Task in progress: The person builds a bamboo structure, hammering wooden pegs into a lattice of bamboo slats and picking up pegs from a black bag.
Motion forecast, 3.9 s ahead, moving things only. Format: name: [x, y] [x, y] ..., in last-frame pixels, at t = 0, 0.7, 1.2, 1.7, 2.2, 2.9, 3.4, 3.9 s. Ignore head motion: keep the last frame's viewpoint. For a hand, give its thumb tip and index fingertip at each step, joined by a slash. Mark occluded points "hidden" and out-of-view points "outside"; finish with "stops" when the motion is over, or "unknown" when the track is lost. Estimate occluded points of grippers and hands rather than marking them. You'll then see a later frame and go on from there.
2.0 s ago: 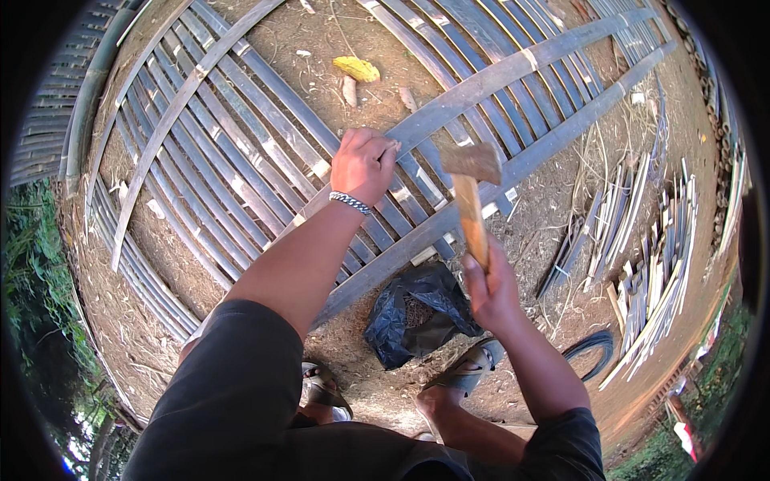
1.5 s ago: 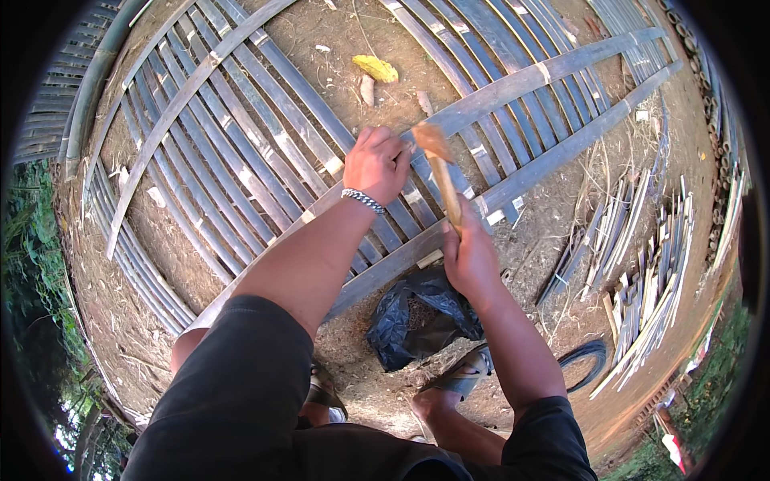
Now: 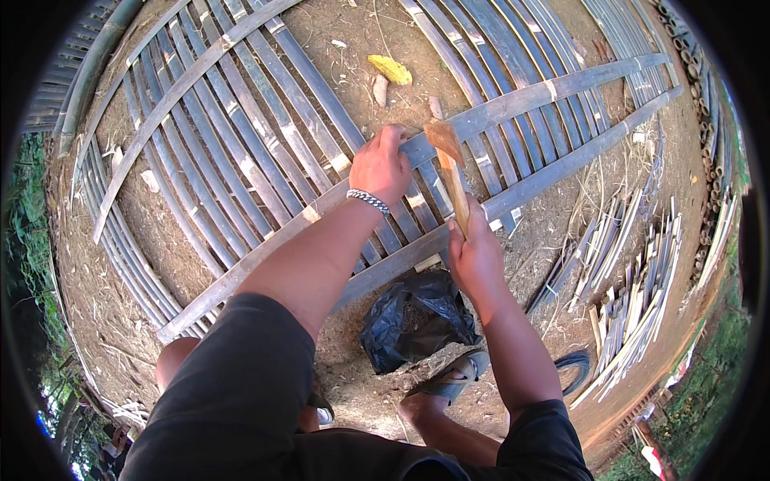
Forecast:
hatchet with wooden handle: [452, 173] [446, 178] [472, 186] [443, 179] [492, 183] [498, 223] [499, 222] [461, 185]
right hand: [451, 226]/[464, 194] [451, 228]/[464, 197] [452, 230]/[466, 195] [454, 227]/[462, 197] [474, 226]/[488, 207] [462, 257]/[479, 254] [465, 255]/[483, 253] [456, 238]/[469, 215]

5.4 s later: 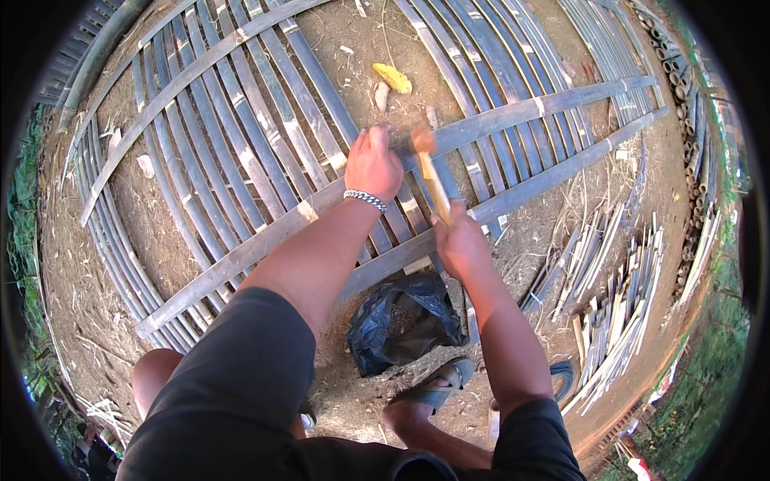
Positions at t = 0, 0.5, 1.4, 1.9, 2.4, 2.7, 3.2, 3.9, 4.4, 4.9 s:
hatchet with wooden handle: [431, 173] [442, 178] [502, 303] [501, 301] [502, 289] stops
left hand: [383, 149]/[389, 128] [384, 149]/[391, 131] [406, 142]/[399, 125] [408, 138]/[399, 119] [387, 312]/[392, 309] [383, 306]/[387, 302] [385, 309]/[384, 303] [386, 315]/[390, 305] [385, 319]/[386, 314] [394, 342]/[396, 341]
right hand: [441, 217]/[453, 203] [450, 220]/[462, 208] [486, 328]/[497, 323] [485, 325]/[496, 321] [486, 321]/[497, 317] [485, 320]/[498, 314] [484, 319]/[497, 313] [480, 319]/[492, 313] stops

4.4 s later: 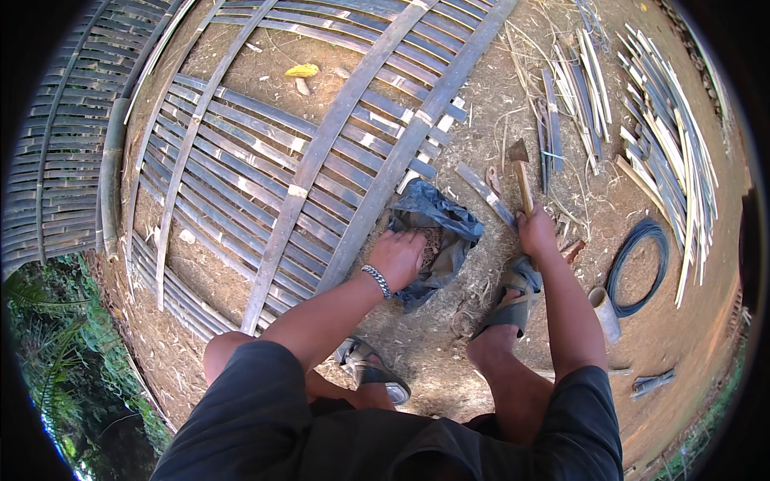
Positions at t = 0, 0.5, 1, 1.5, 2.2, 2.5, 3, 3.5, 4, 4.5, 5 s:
hatchet with wooden handle: [523, 178] [524, 180] [526, 183] [527, 187] [479, 170] [473, 185] [459, 190] [446, 161] [441, 159] [448, 163] [479, 174]
left hand: [418, 253]/[418, 248] [428, 266]/[430, 264] [399, 173]/[399, 166] [410, 144]/[409, 142] [415, 143]/[412, 142] [415, 143]/[413, 142] [415, 142]/[413, 142] [414, 144]/[413, 142] [415, 144]/[413, 144] [403, 149]/[405, 131] [400, 151]/[403, 132]
right hand: [520, 215]/[531, 205] [520, 215]/[529, 205] [521, 216]/[532, 209] [514, 215]/[519, 217] [468, 208]/[472, 202] [460, 216]/[464, 217] [451, 225]/[458, 222] [448, 199]/[456, 177] stops

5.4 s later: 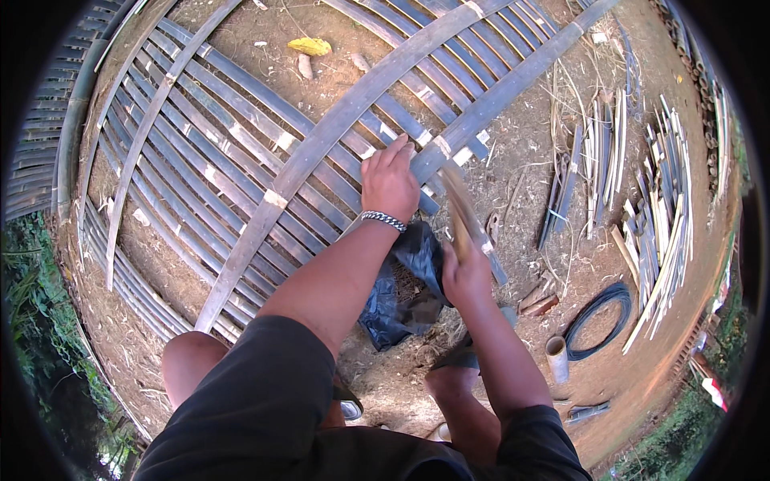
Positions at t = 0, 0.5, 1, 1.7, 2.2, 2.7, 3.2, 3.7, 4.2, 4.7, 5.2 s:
hatchet with wooden handle: [458, 213] [443, 194] [443, 191] [447, 192] [608, 304] [657, 291] [634, 325] [518, 217] [458, 185] [456, 179] [459, 185]
black plastic bag: [404, 286] [404, 286] [404, 286] [404, 286] [462, 333] [460, 316] [460, 314] [439, 320] stops
left hand: [402, 170]/[409, 149] [402, 168]/[411, 145] [402, 169]/[410, 145] [399, 166]/[402, 139] [400, 174]/[399, 152] [428, 304]/[427, 300] [435, 310]/[434, 305] [381, 256]/[383, 252] [330, 116]/[326, 113] stops
right hand: [444, 244]/[454, 222] [445, 235]/[457, 224] [441, 237]/[453, 232] [448, 238]/[461, 230] [576, 312]/[568, 316] [621, 296]/[617, 291] [603, 330]/[602, 322] [488, 253]/[496, 247] [424, 208]/[436, 206] stops

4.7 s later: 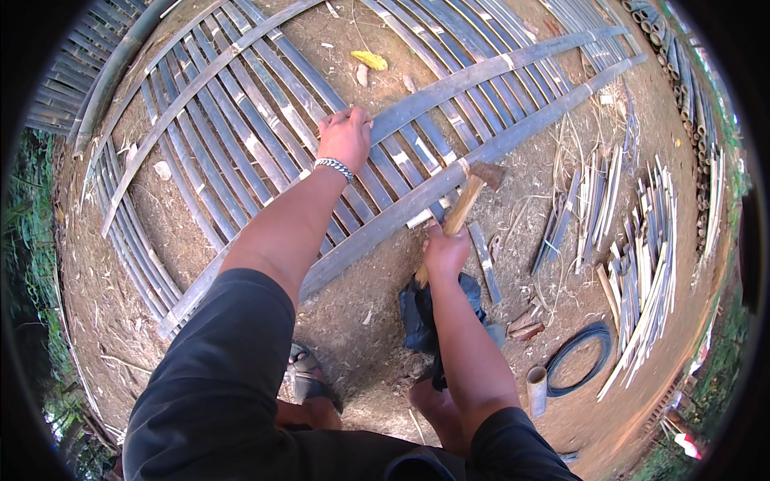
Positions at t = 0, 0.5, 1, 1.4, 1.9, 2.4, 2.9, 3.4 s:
hatchet with wooden handle: [467, 201] [470, 205] [470, 204] [446, 190] [409, 147] [410, 143] [415, 123] [439, 115]
left hand: [368, 124]/[365, 120] [369, 121]/[366, 118] [378, 121]/[371, 117] [377, 124]/[375, 124] [381, 128]/[378, 127] [377, 131]/[375, 131] [381, 135]/[377, 131] [348, 127]/[332, 104]
right hand: [433, 222]/[444, 221] [436, 225]/[446, 224] [430, 226]/[442, 224] [414, 223]/[424, 220] [411, 192]/[423, 167] [412, 187]/[419, 154] [414, 161]/[426, 135] [425, 156]/[439, 141]

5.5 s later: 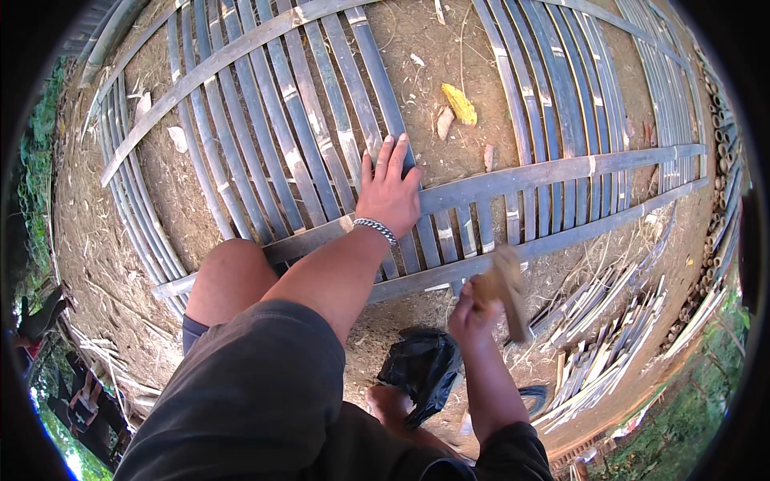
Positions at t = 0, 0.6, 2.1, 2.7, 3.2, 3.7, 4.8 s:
hatchet with wooden handle: [497, 289] [456, 237] [456, 225] [451, 224] [545, 374] [500, 402] [488, 395]
left hand: [408, 189]/[419, 172] [411, 197]/[423, 188] [407, 187]/[418, 166] [409, 182]/[417, 159] [415, 177]/[418, 157] [441, 175]/[421, 155] [414, 346]/[413, 342]
right hand: [455, 278]/[468, 257] [446, 276]/[462, 252] [448, 267]/[461, 253] [449, 268]/[461, 256] [523, 396]/[533, 389] [480, 413]/[486, 408] [469, 410]/[476, 406]

